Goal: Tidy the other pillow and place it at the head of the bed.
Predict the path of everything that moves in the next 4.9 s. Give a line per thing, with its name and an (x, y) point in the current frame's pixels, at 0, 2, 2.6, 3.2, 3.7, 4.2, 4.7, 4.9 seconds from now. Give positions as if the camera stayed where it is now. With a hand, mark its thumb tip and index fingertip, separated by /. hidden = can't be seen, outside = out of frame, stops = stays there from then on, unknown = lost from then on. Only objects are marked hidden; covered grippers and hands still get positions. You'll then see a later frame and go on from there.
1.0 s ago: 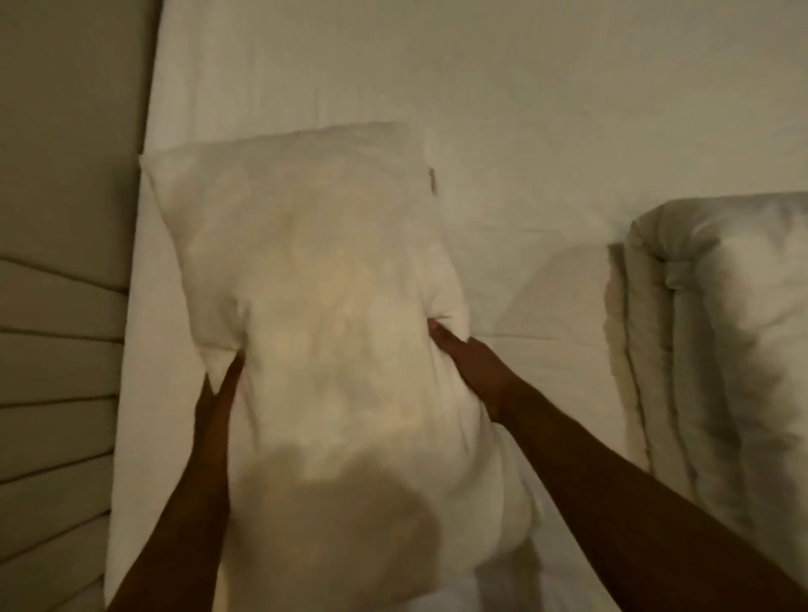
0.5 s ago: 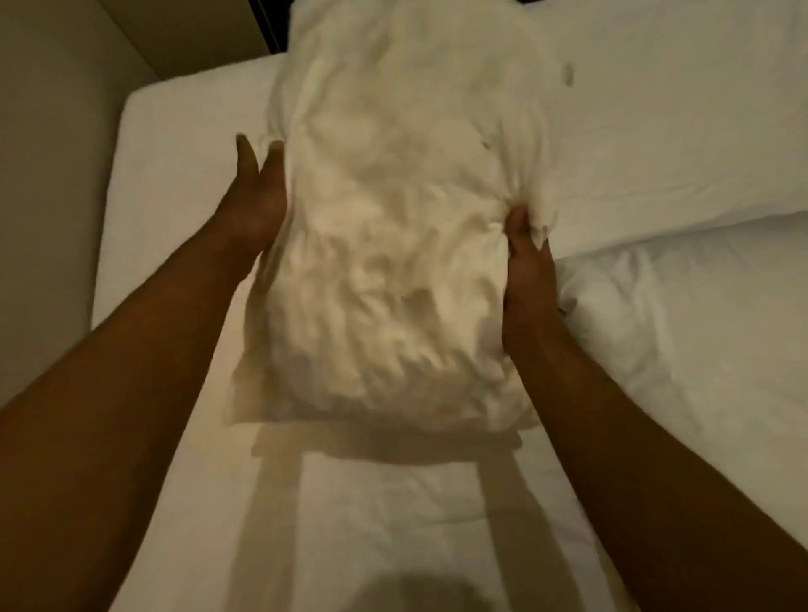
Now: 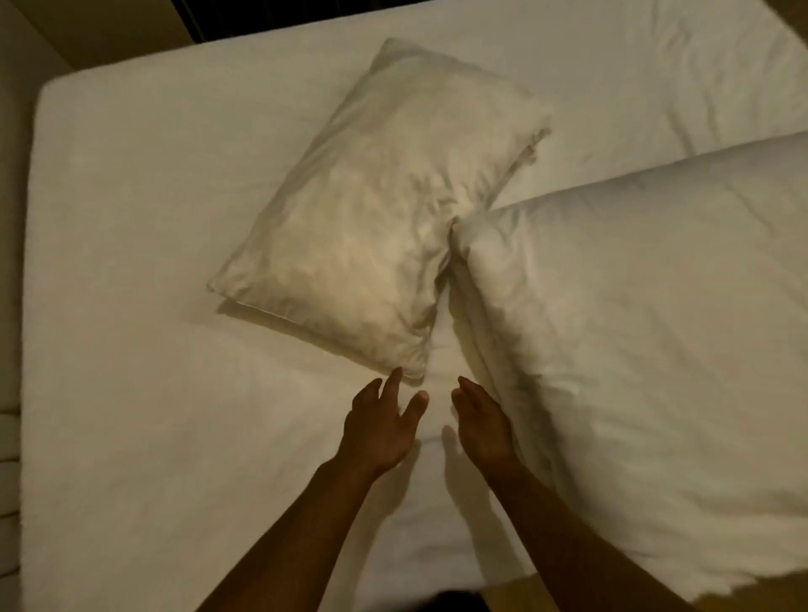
folded white duvet: (656, 353) (724, 304) (723, 323) (716, 313) (774, 320) (754, 268) (271, 346) (98, 418)
left hand: (425, 394)/(399, 368) (730, 193)/(647, 179) (670, 187)/(624, 199) (678, 179)/(620, 199) (732, 149)/(675, 175) (527, 51)/(455, 119) outside outside
right hand: (461, 394)/(462, 381) outside/(783, 484) outside/(804, 426) outside/(776, 428) outside outside (639, 117)/(582, 185) (345, 195)/(392, 233)

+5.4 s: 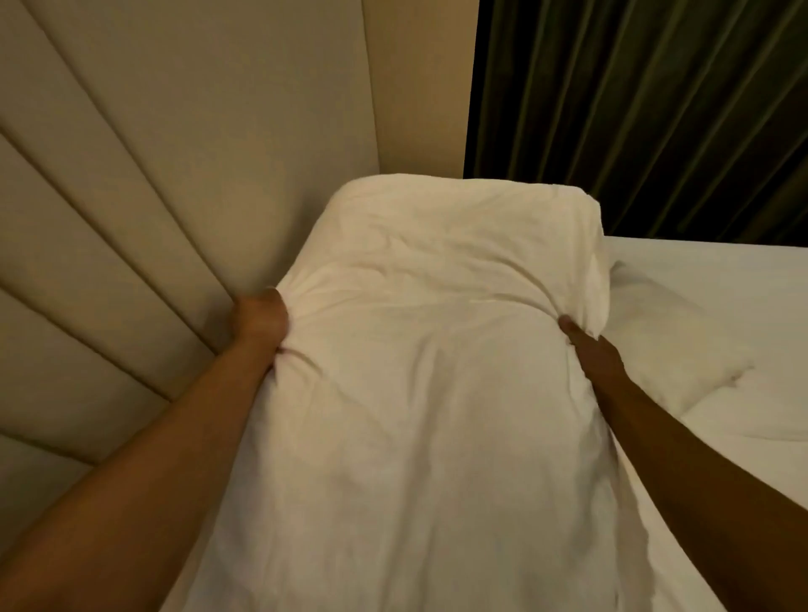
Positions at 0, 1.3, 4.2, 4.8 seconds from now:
white pillow: (663, 347) (663, 347) (744, 541) (400, 385)
folded white duvet: (429, 366) (446, 371) stops
left hand: (266, 296)/(263, 307) (512, 521)/(494, 467) (644, 370)/(597, 346) (334, 456)/(302, 437)
right hand: (551, 313)/(559, 334) (553, 489)/(577, 480) outside (469, 483)/(487, 480)

